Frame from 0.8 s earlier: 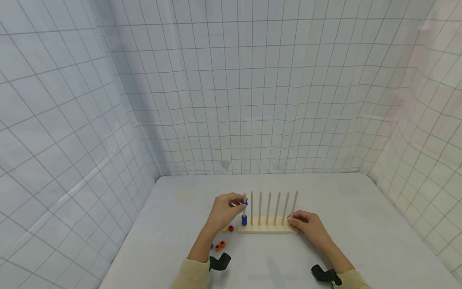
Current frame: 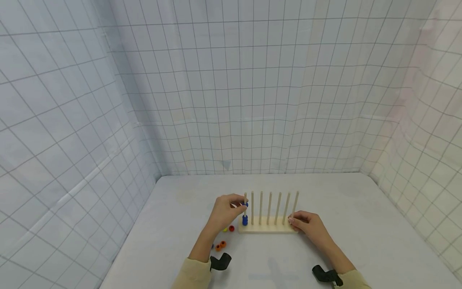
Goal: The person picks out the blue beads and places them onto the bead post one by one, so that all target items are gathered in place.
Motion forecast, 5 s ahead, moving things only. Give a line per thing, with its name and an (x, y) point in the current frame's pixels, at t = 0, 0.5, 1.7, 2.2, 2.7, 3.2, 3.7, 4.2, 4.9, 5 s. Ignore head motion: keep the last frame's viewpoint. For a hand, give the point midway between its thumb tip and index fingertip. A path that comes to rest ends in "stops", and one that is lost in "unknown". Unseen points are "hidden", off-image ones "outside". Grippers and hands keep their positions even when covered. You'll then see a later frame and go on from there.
blue bead: (245, 205) (245, 207) (245, 210) (245, 213) stops
left hand: (240, 204) (239, 206) (239, 211) (239, 213) (239, 215) (239, 213) (234, 210) (222, 210) (205, 217) (204, 218)

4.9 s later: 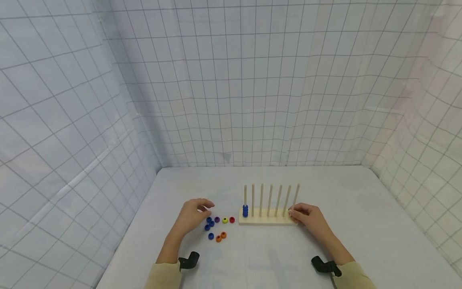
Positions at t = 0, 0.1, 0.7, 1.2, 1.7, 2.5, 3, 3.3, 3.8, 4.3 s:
blue bead: (209, 219) (209, 219) (209, 219) (209, 218) (209, 217) (210, 210) (216, 202) (223, 198) (228, 195) (233, 191)
left hand: (205, 209) (204, 210) (203, 216) (203, 219) (203, 217) (205, 209) (211, 202) (217, 198) (222, 195) (227, 191)

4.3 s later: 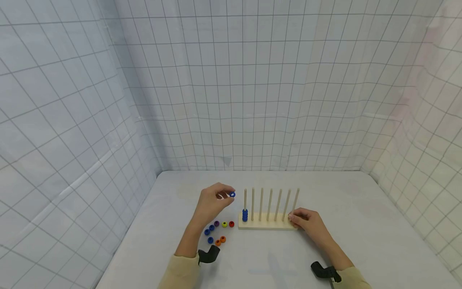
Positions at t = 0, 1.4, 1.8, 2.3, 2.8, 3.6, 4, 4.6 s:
blue bead: (232, 194) (243, 191) (244, 190) (245, 191) (246, 190) (245, 192) stops
left hand: (226, 194) (237, 191) (239, 190) (240, 191) (240, 190) (240, 192) stops

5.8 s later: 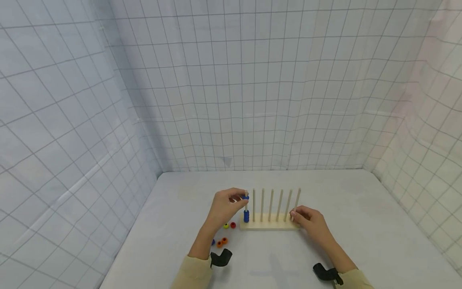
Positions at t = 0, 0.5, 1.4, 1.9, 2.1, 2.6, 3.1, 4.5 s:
blue bead: (246, 197) (246, 200) (246, 204) (246, 206) (246, 207) stops
left hand: (240, 198) (240, 200) (240, 204) (240, 206) (240, 208) stops

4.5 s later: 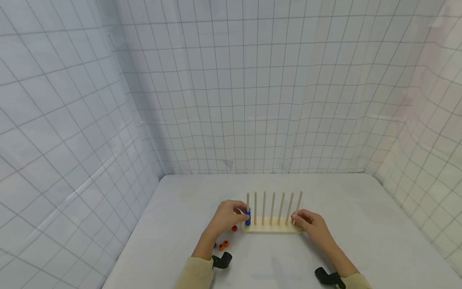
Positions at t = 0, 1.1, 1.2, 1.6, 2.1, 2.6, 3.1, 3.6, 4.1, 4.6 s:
blue bead: hidden (214, 232) (214, 232) (214, 232) (214, 232) (214, 232) (214, 231) (214, 230) (215, 227) (215, 222)
left hand: (242, 213) (230, 212) (228, 213) (218, 217) (211, 223) (208, 228) (209, 231) (209, 232) (209, 227) (210, 222)

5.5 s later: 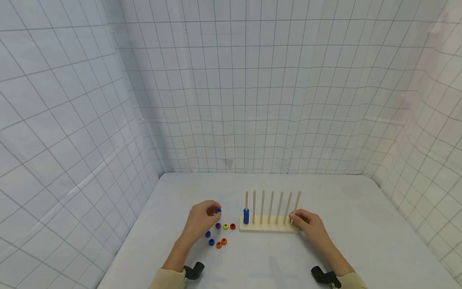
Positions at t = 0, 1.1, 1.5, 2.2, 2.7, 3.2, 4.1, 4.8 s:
blue bead: (218, 211) (226, 199) (229, 197) (234, 194) (238, 191) (243, 190) (246, 191) (246, 192)
left hand: (214, 211) (223, 200) (225, 198) (230, 195) (234, 192) (238, 191) (242, 191) (242, 192)

